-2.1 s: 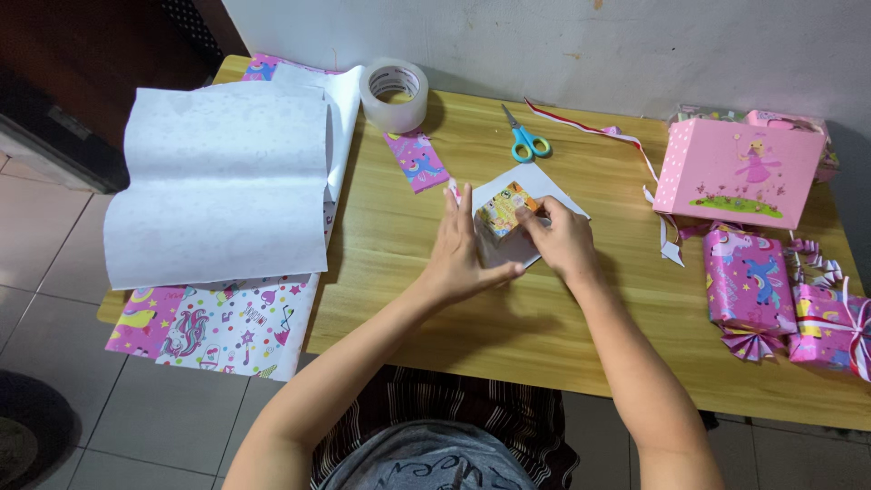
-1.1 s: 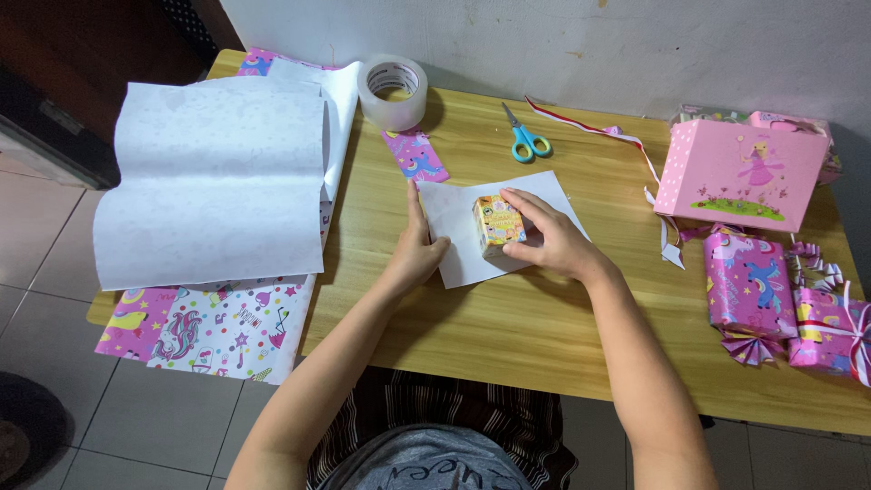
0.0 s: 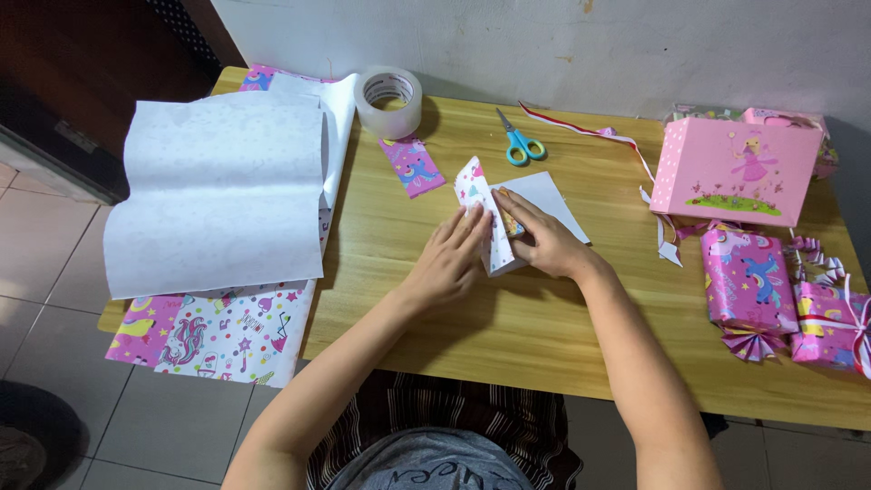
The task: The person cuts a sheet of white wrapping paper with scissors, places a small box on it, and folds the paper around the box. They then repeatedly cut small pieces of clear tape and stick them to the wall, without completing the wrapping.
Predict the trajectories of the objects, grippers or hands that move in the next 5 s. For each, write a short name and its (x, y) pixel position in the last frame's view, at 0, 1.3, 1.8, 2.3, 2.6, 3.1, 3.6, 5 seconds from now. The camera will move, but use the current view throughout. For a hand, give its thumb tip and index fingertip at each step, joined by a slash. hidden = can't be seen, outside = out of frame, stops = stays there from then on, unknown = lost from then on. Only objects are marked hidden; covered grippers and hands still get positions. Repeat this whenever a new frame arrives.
small white wrapping paper sheet: (510, 220) (505, 207) (490, 213) (491, 213) (496, 214) (498, 213) (501, 203) (495, 257)
left hand: (471, 262)/(489, 210) (491, 263)/(509, 228) (492, 233)/(491, 207) (488, 232)/(488, 218) (490, 228)/(490, 212) (490, 268)/(501, 241) (493, 248)/(507, 227) (396, 138)/(385, 107)
right hand: (514, 246)/(497, 193) (515, 240)/(496, 207) (515, 245)/(492, 210) (516, 237)/(499, 220) (517, 240)/(500, 221) (518, 238)/(500, 224) (522, 225)/(506, 211) (526, 196)/(518, 186)

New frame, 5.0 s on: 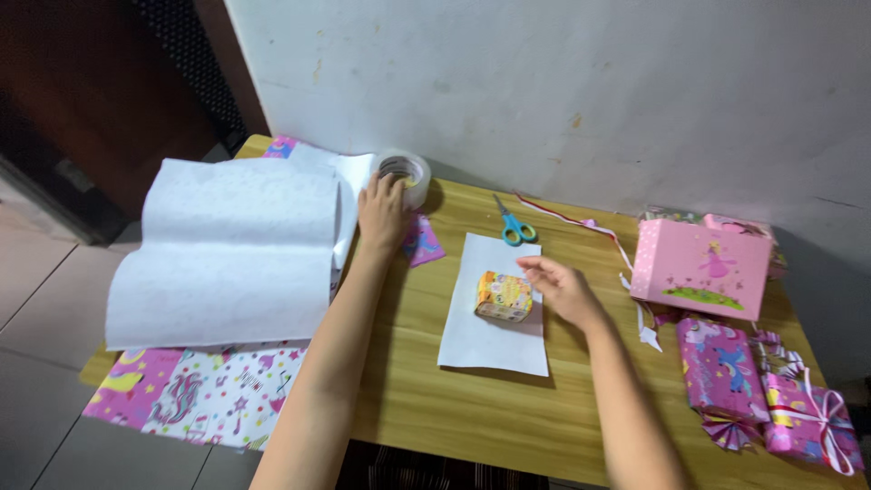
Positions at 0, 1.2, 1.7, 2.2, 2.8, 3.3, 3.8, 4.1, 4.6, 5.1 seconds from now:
roll of clear tape: (401, 178) (495, 226) (504, 239) (507, 240) (511, 242) (518, 244) (533, 255) (549, 246) (525, 304) (518, 303)
left hand: (407, 208)/(400, 180) (496, 262)/(492, 232) (501, 280)/(504, 257) (503, 287)/(507, 262) (505, 289)/(503, 266) (510, 290)/(508, 270) (513, 304)/(522, 281) (500, 275)/(503, 251) (511, 213)/(535, 206) (512, 275)/(530, 262)
right hand: (527, 272)/(518, 262) (498, 267)/(496, 249) (532, 254)/(540, 227) (523, 257)/(537, 234) (537, 247)/(546, 246) (554, 238)/(560, 244) (597, 192)/(594, 201) (567, 188)/(568, 193) (552, 225)/(556, 230) (548, 241)/(547, 242)

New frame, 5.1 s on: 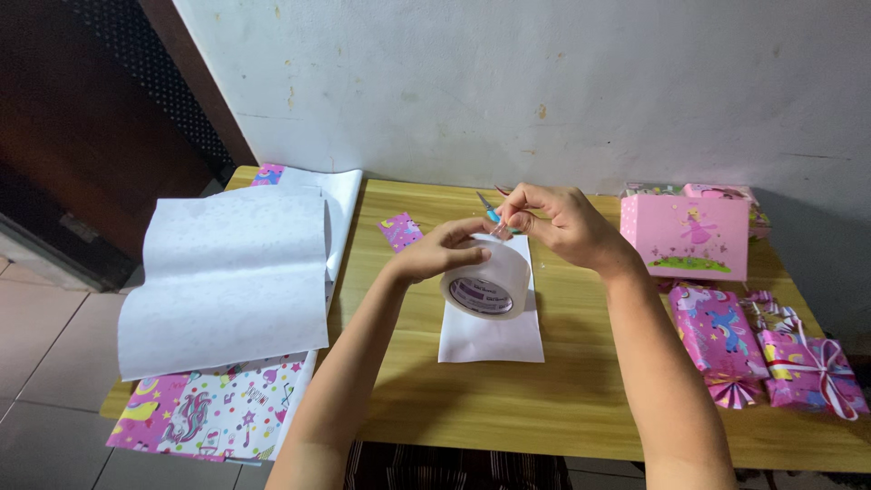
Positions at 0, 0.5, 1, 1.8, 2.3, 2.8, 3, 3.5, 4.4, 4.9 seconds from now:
small yellow printed box: (492, 277) (492, 277) (492, 277) (538, 294) (582, 291) stops
small white wrapping paper sheet: (491, 331) (491, 331) (491, 331) (543, 306) (560, 301) stops
roll of clear tape: (486, 279) (476, 281) (426, 241) (406, 233) (381, 218) (381, 217) (401, 228) (471, 265) (467, 260) (470, 274)
pink unicorn paper scrap: (401, 231) (401, 231) (401, 231) (401, 231) (401, 231) (372, 263) (360, 253) stops
left hand: (486, 257)/(503, 243) (480, 259)/(484, 248) (421, 217)/(427, 192) (402, 210)/(399, 181) (371, 201)/(360, 170) (374, 203)/(363, 173) (399, 211)/(393, 183) (476, 250)/(475, 223) (481, 262)/(466, 218) (481, 272)/(476, 237)
right hand: (505, 217)/(506, 219) (511, 208)/(510, 210) (491, 263)/(485, 239) (548, 330)/(520, 276) (464, 287)/(464, 257) (399, 289)/(398, 265) (451, 239)/(442, 233) (489, 231)/(488, 221) (481, 231)/(483, 234) (505, 222)/(504, 224)

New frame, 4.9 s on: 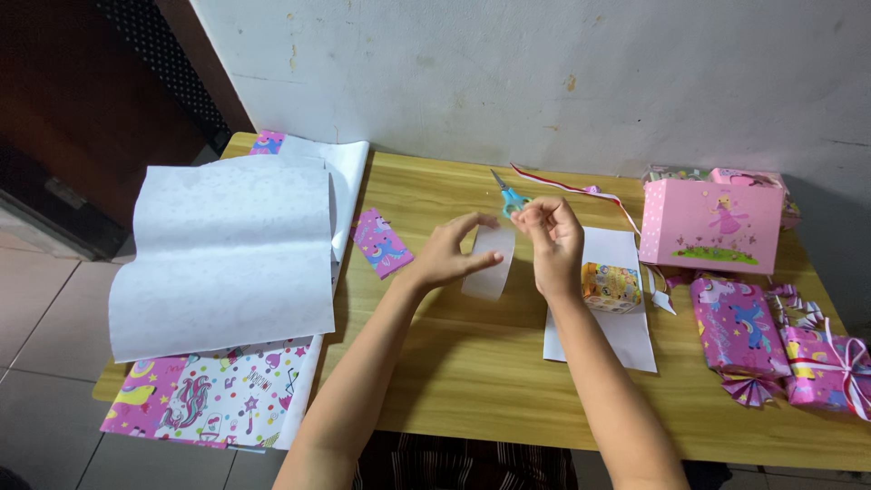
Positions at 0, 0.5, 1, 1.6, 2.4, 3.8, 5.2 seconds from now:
roll of clear tape: (487, 261) (486, 253) (472, 287) (476, 287) (483, 275) (477, 278) (475, 277)
blue-handled scissors: (510, 196) (510, 196) (510, 196) (510, 196) (510, 196) (587, 213) (560, 204)
left hand: (499, 260)/(494, 221) (499, 257)/(487, 212) (489, 267)/(485, 244) (503, 218)/(514, 188) (499, 200)/(525, 168) (470, 201)/(513, 173) (482, 213)/(515, 174)
right hand: (528, 208)/(527, 209) (512, 219)/(516, 222) (527, 197)/(527, 200) (533, 183)/(526, 197) (543, 157)/(535, 164) (596, 248)/(566, 204) (573, 233)/(551, 200)

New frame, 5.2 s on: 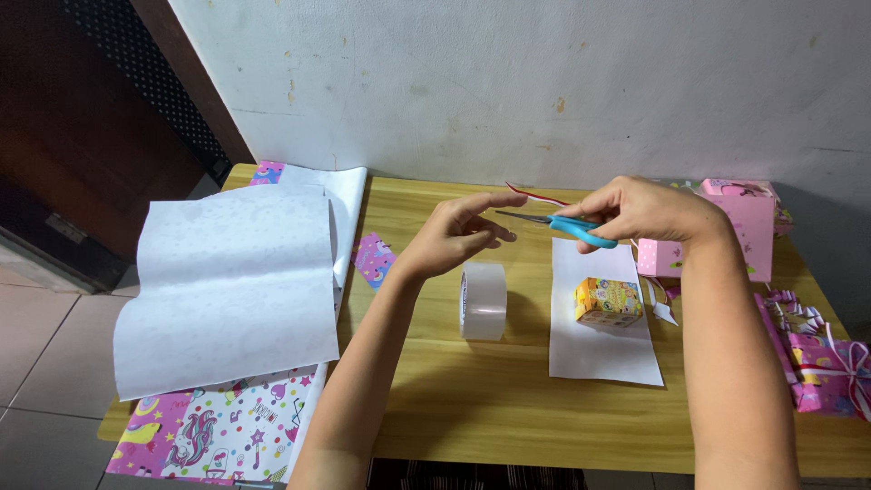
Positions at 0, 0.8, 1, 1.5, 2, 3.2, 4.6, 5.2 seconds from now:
blue-handled scissors: (565, 226) (559, 229) (528, 248) (522, 256) (522, 256) (522, 256) (513, 257) (548, 205)
piece of clear tape: hidden (512, 184) (517, 185) (520, 184) (524, 185) (562, 89) (554, 100) (554, 100)
left hand: (488, 235)/(519, 197) (471, 228)/(496, 166) (474, 226)/(498, 165) (479, 222)/(507, 176) (486, 220)/(514, 181) (473, 219)/(490, 171) (477, 222)/(492, 175) (486, 227)/(499, 181)
right hand: (578, 253)/(555, 221) (561, 252)/(555, 229) (528, 267)/(540, 247) (518, 243)/(519, 222) (519, 195)/(521, 185) (558, 104)/(557, 114) (522, 273)/(522, 250) (540, 199)/(527, 201)

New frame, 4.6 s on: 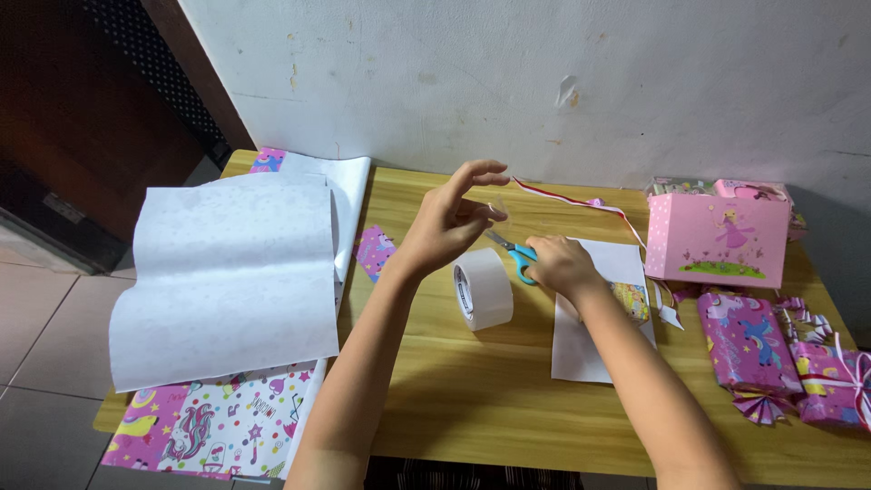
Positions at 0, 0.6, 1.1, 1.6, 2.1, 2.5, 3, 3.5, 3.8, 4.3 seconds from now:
blue-handled scissors: (519, 255) (558, 204) (567, 194) (584, 204) (584, 235) (567, 239) (567, 237) (568, 238) (557, 236) (564, 221)
left hand: (482, 219)/(499, 170) (492, 224)/(507, 177) (496, 216)/(508, 173) (497, 220)/(519, 212) (484, 227)/(513, 205) (482, 231)/(517, 211) (471, 234)/(519, 212) (470, 236)/(519, 210) (476, 240)/(523, 213) (474, 225)/(500, 171)
right hand: (526, 269)/(527, 246) (548, 195)/(534, 196) (523, 207)/(539, 188) (531, 203)/(552, 193) (568, 269)/(555, 204) (563, 278)/(536, 229) (561, 271)/(556, 234) (558, 269)/(554, 233) (551, 271)/(544, 230) (554, 257)/(566, 211)

